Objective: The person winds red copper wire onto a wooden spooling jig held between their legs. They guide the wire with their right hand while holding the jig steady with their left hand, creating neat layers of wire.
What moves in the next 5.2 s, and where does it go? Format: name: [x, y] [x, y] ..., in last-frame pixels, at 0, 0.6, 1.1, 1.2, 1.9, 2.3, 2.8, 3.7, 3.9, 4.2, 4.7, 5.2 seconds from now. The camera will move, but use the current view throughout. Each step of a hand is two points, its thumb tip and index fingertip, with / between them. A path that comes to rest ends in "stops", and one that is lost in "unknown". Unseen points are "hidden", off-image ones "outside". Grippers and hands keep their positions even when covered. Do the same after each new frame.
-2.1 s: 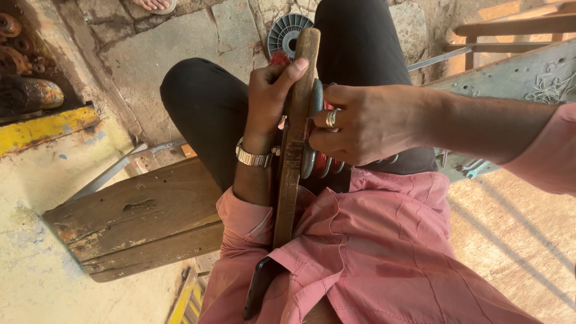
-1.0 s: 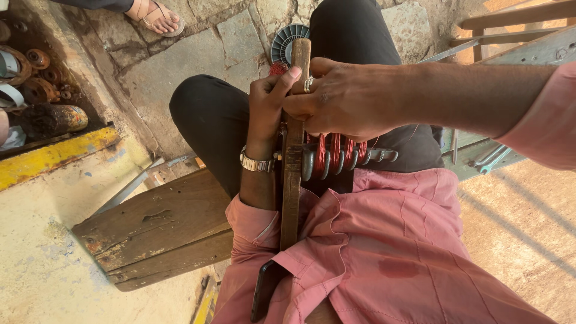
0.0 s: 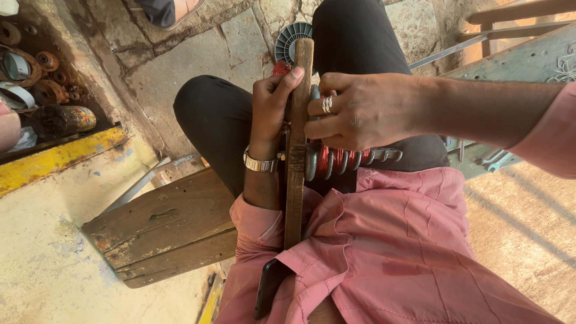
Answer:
wooden winding jig with red copper coils: [305, 148] [308, 143] [308, 142] [309, 142] [308, 144] [311, 143] [310, 143] [311, 141] [311, 142] [310, 141] stops
right hand: [343, 138]/[334, 134] [352, 133]/[329, 127] [354, 136]/[340, 134] [353, 138]/[347, 132] [358, 129]/[353, 125] [369, 135]/[352, 136] [368, 144]/[345, 136] [375, 128]/[360, 130] [381, 131]/[368, 132] [377, 137]/[382, 135] [378, 130]/[366, 134] [467, 85]/[463, 79]

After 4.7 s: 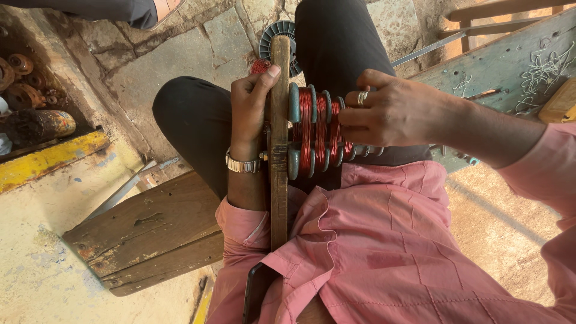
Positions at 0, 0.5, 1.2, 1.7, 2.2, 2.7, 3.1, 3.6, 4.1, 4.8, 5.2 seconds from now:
wooden winding jig with red copper coils: [292, 141] [291, 137] [288, 139] [302, 137] [297, 131] [296, 141] [294, 142] [299, 144] [297, 148] [295, 188] [287, 168]
short white wire tie: hidden hidden hidden hidden hidden hidden hidden [485, 77] [498, 85] [404, 132] [391, 139]
left hand: [272, 69]/[267, 102] [271, 64]/[272, 94] [265, 67]/[275, 89] [289, 65]/[288, 93] [277, 63]/[281, 89] [276, 69]/[286, 81] [276, 68]/[287, 79] [283, 69]/[290, 84] [280, 71]/[288, 88] [277, 131]/[272, 155] [264, 106]/[270, 121]
right hand: [356, 128]/[345, 132] [441, 80]/[436, 75] [415, 97]/[413, 88] [418, 108]/[416, 98] [413, 97]/[410, 88] [429, 98]/[430, 91] [489, 84]/[495, 80] [483, 82]/[492, 76] [506, 80]/[504, 68] [414, 139]/[406, 132] [381, 153]/[376, 148]

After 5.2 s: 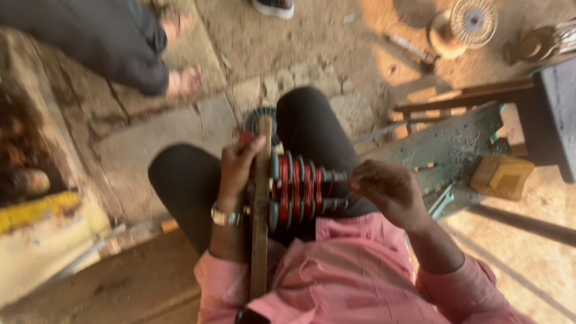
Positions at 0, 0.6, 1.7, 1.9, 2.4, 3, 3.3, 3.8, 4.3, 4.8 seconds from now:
wooden winding jig with red copper coils: [274, 198] [278, 189] stops
short white wire tie: [365, 175] [346, 180] [323, 182] [321, 182] [319, 183] [313, 179] hidden hidden hidden hidden
left hand: [259, 142]/[261, 156] [267, 128]/[264, 152] [270, 126]/[272, 147] stops
right hand: [358, 185]/[354, 181] [341, 189]/[338, 182] [323, 180]/[323, 175] [323, 180]/[326, 178] [327, 180]/[323, 177] [323, 178]/[321, 177] [322, 183]/[307, 179] [317, 195]/[308, 186] stops

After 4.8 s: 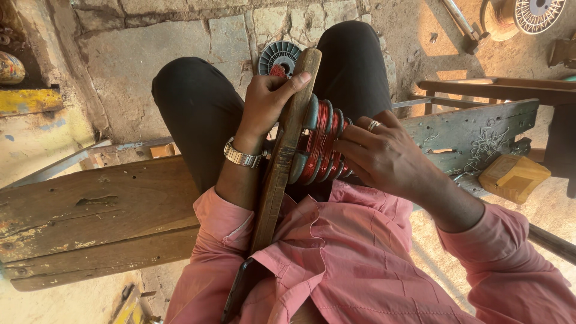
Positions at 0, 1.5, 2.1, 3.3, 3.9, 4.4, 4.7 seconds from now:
right hand: [339, 158]/[335, 147] [349, 157]/[330, 149] [353, 157]/[344, 144] [347, 151]/[349, 139] [350, 149]/[346, 138] [354, 156]/[341, 150] [349, 157]/[342, 148]

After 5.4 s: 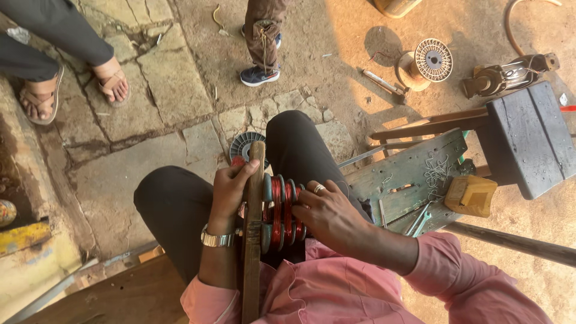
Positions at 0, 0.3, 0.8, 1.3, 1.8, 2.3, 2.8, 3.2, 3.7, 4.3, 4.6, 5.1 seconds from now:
left hand: [254, 163]/[256, 181] [255, 162]/[255, 183] [256, 161]/[256, 181] [259, 157]/[254, 179] [258, 155]/[258, 175] [259, 156]/[260, 174] [259, 155]/[260, 174] [260, 156]/[259, 175] [260, 157]/[262, 174] stops
right hand: [306, 218]/[301, 212] [308, 221]/[299, 212] [302, 214]/[300, 207] [316, 203]/[306, 202] [304, 205]/[297, 204] [303, 214]/[297, 204] [306, 210]/[298, 202] [309, 208]/[296, 203] [307, 214]/[298, 205] [317, 202]/[298, 204] [312, 199]/[294, 203] [301, 207]/[294, 203]

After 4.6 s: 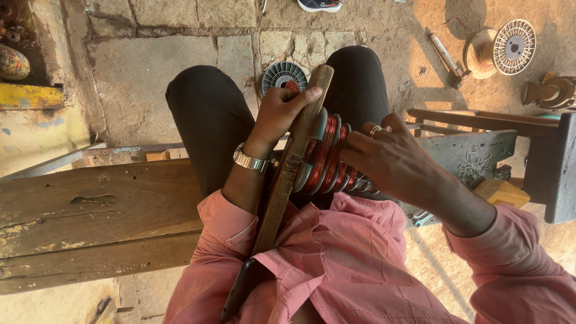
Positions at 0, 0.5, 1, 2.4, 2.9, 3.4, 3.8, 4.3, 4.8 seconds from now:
right hand: [361, 159]/[340, 157] [350, 164]/[345, 156] [353, 162]/[350, 150] [351, 160]/[353, 157] [346, 159]/[346, 152] [351, 163]/[347, 156] [359, 173]/[354, 164] [351, 172]/[344, 159] [352, 173]/[343, 159]

